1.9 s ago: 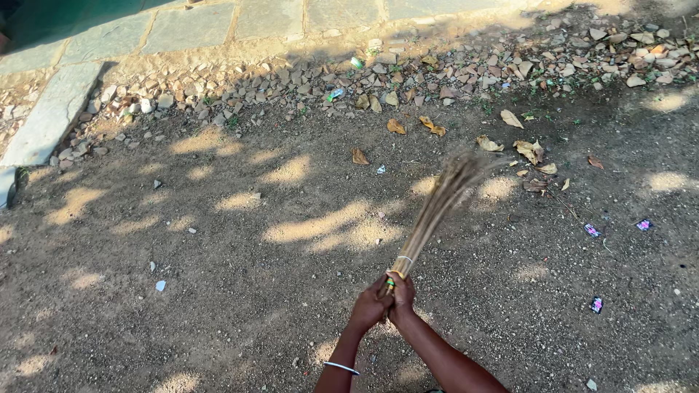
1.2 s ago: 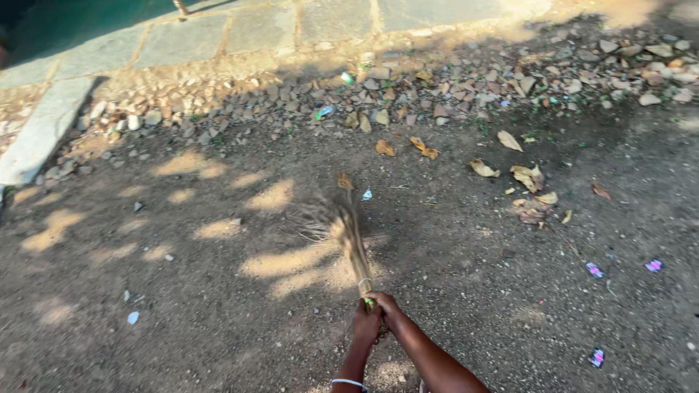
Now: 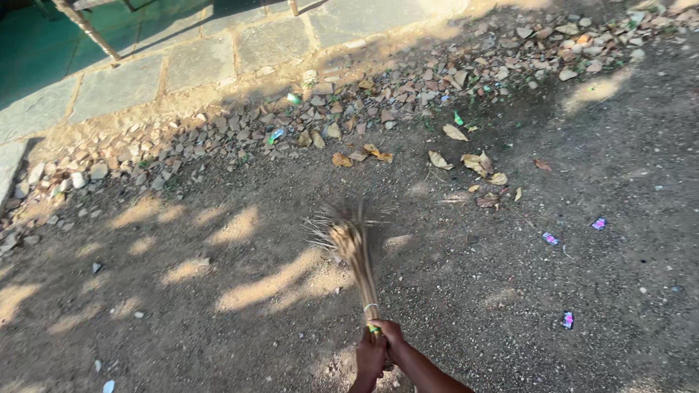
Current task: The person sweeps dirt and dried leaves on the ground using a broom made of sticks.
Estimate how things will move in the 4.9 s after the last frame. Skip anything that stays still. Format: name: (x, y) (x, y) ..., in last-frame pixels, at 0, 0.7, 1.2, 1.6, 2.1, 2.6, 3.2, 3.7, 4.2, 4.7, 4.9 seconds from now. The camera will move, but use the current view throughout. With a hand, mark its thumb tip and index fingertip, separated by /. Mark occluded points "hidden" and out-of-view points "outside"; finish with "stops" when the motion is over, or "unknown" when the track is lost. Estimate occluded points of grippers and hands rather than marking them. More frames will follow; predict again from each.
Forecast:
stick broom: (359, 267) (436, 219) (344, 246) (454, 209) (288, 214) (257, 259) (338, 203) (268, 232) (393, 202) (312, 180) (292, 204)
pale dried leaf: (454, 132) (454, 132) (454, 132) (454, 132) (454, 132) (454, 132) (454, 132) (454, 132) (436, 143) (424, 117) (424, 117)
crumpled pale dried leaf: (477, 164) (477, 164) (477, 164) (471, 156) (440, 149) stops
left hand: (381, 334)/(374, 325) (394, 309)/(389, 286) (366, 295)/(358, 291) (419, 261)/(418, 249) (295, 291)/(284, 280) (293, 298)/(288, 300) (308, 274)/(307, 260) (289, 273)/(289, 276) (359, 250)/(361, 245) (302, 239)/(298, 230) (311, 245)/(305, 246)
right hand: (368, 316)/(366, 322) (398, 282)/(400, 282) (352, 281)/(351, 284) (425, 242)/(420, 247) (290, 267)/(292, 269) (275, 291)/(278, 297) (308, 256)/(316, 252) (274, 266)/(276, 268) (362, 233)/(360, 237) (301, 228)/(306, 228) (298, 235)/(297, 238)

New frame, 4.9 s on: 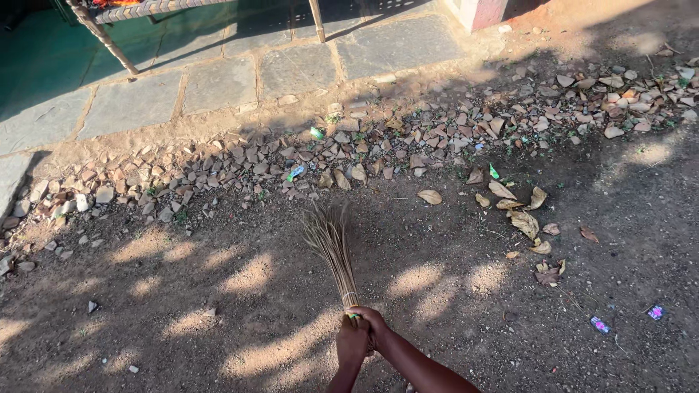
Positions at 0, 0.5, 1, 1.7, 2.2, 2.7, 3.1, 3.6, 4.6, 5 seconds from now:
stick broom: (340, 267) (476, 264) (363, 235) (463, 262) (351, 192) (275, 229) (373, 213) (318, 215) (380, 199) (432, 198)
blue-green wrapper: (295, 172) (295, 172) (295, 172) (295, 172) (295, 172) (295, 172) (364, 133) (383, 135) stops
pale dried leaf: (501, 190) (505, 199) (502, 170) stops
crumpled pale dried leaf: (523, 224) (542, 240) (545, 228) stops
left hand: (362, 320)/(352, 316) (444, 312)/(439, 296) (357, 302)/(344, 288) (435, 318)/(430, 303) (337, 265)/(327, 248) (298, 273)/(289, 273) (322, 270)/(326, 257) (311, 273)/(309, 267) (380, 251)/(370, 240) (377, 253)/(374, 237)
right hand: (348, 305)/(345, 307) (447, 286)/(439, 289) (351, 282)/(349, 285) (431, 290)/(426, 296) (332, 245)/(339, 240) (282, 266)/(285, 266) (329, 251)/(336, 251) (302, 256)/(307, 256) (372, 228)/(365, 239) (380, 237)/(385, 238)

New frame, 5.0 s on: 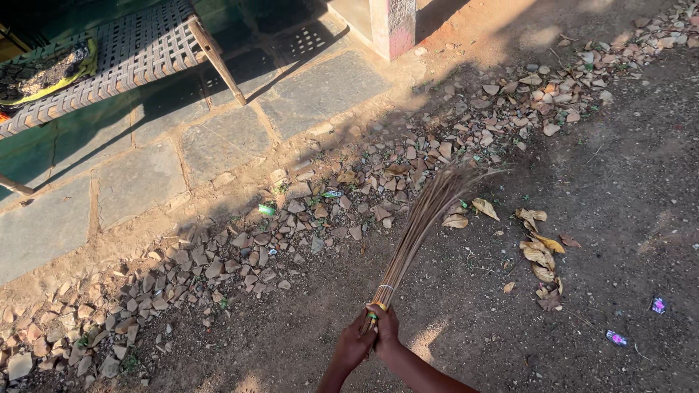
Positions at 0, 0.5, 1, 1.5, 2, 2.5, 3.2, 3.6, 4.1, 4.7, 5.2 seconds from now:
stick broom: (407, 246) (459, 262) (314, 231) (299, 248) (278, 260) (382, 244) (381, 237) (346, 214) (404, 216) (408, 205) (430, 194)
blue-green wrapper: (332, 194) (332, 194) (332, 194) (332, 194) (332, 194) (332, 194) (380, 177) (554, 187) (570, 207) stops
pale green wrapper: (266, 210) (266, 210) (266, 210) (263, 181) (289, 195) (289, 195) (358, 186) (445, 110) stops
bright green wrapper: (456, 197) (472, 198) (478, 190) stops
left hand: (373, 330)/(363, 309) (423, 319)/(423, 301) (303, 319)/(297, 303) (294, 315)/(293, 308) (291, 334)/(279, 326) (336, 325)/(333, 302) (351, 295)/(351, 281) (321, 292)/(315, 275) (345, 277)/(345, 259) (398, 250)/(394, 241) (395, 257)/(392, 241)
right hand: (369, 305)/(374, 303) (423, 295)/(425, 298) (298, 299)/(302, 294) (283, 295)/(286, 295) (275, 318)/(281, 315) (340, 298)/(347, 298) (350, 273)/(351, 279) (316, 273)/(323, 270) (354, 255)/(360, 256) (394, 236)/(393, 240) (396, 239)/(402, 236)

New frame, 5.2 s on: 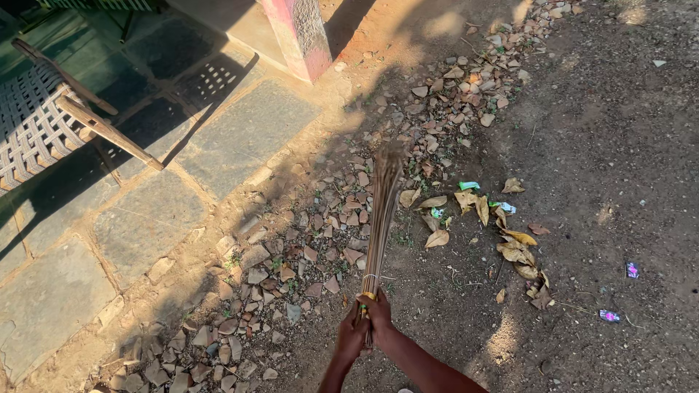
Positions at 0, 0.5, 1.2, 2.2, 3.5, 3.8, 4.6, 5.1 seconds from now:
stick broom: (378, 235) (461, 247) (464, 214) (448, 177) (482, 201) (425, 235) (393, 263) (437, 289)
bright green wrapper: (437, 213) (437, 213) (511, 178) (512, 166) stops
left hand: (366, 320)/(356, 299) (419, 312)/(408, 286) (422, 273)/(421, 261) (423, 251)/(420, 239) (449, 281)/(444, 264) (449, 289)/(442, 285) (402, 341)/(393, 328) (472, 350)/(464, 342)
right hand: (360, 296)/(365, 289) (419, 292)/(425, 289) (423, 256)/(427, 255) (416, 237)/(420, 230) (445, 261)/(449, 257) (434, 277)/(430, 282) (388, 326)/(389, 321) (455, 342)/(455, 349)

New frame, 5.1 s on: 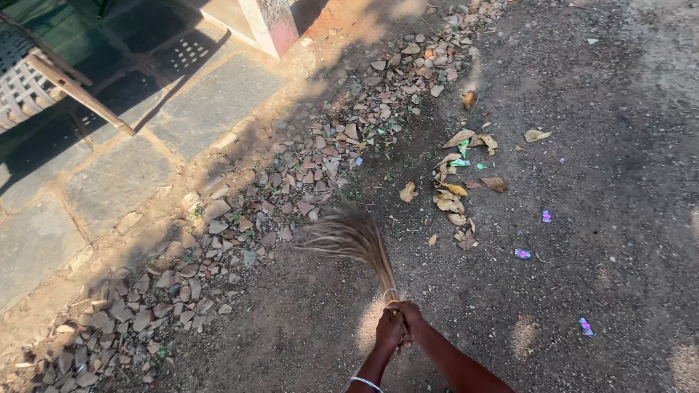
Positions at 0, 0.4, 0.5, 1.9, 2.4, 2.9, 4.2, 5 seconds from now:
stick broom: (375, 257) (456, 208) (433, 211) (422, 200) (384, 212) (475, 214) (492, 312) (541, 372)
blue-green wrapper: (460, 163) (483, 155) stops
bright green wrapper: (463, 147) (470, 139) (471, 138) (469, 130) stops
crumpled pale dried leaf: (448, 202) (513, 197) (505, 178) stops
left hand: (401, 310)/(397, 305) (432, 287)/(426, 272) (424, 286)/(417, 274) (438, 244)/(430, 239) (418, 266)/(404, 261) (450, 284)/(441, 276) (508, 379)/outside (473, 371)/(477, 380)
right hand: (387, 304)/(387, 311) (427, 271)/(431, 264) (417, 271)/(419, 264) (417, 229)/(416, 231) (392, 253)/(392, 255) (446, 257)/(462, 256) (481, 351)/(493, 358) (485, 354)/(505, 375)

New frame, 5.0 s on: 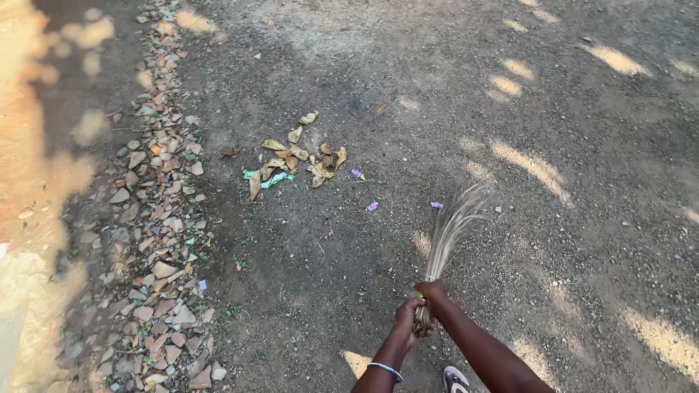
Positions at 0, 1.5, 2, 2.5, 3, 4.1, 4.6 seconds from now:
stick broom: (440, 253) (404, 243) (361, 200) (375, 223) (375, 226) (392, 180) (536, 236)
left hand: (422, 299)/(428, 301) (387, 297)/(385, 292) (391, 268)/(371, 262) (397, 270)/(387, 268) (386, 273)/(373, 269) (430, 264)/(404, 254) (505, 276)/(502, 275)
right hand: (414, 283)/(432, 279) (379, 277)/(388, 278) (370, 253)/(382, 239) (376, 260)/(387, 250) (365, 261)/(372, 258) (406, 240)/(412, 228) (498, 259)/(506, 263)

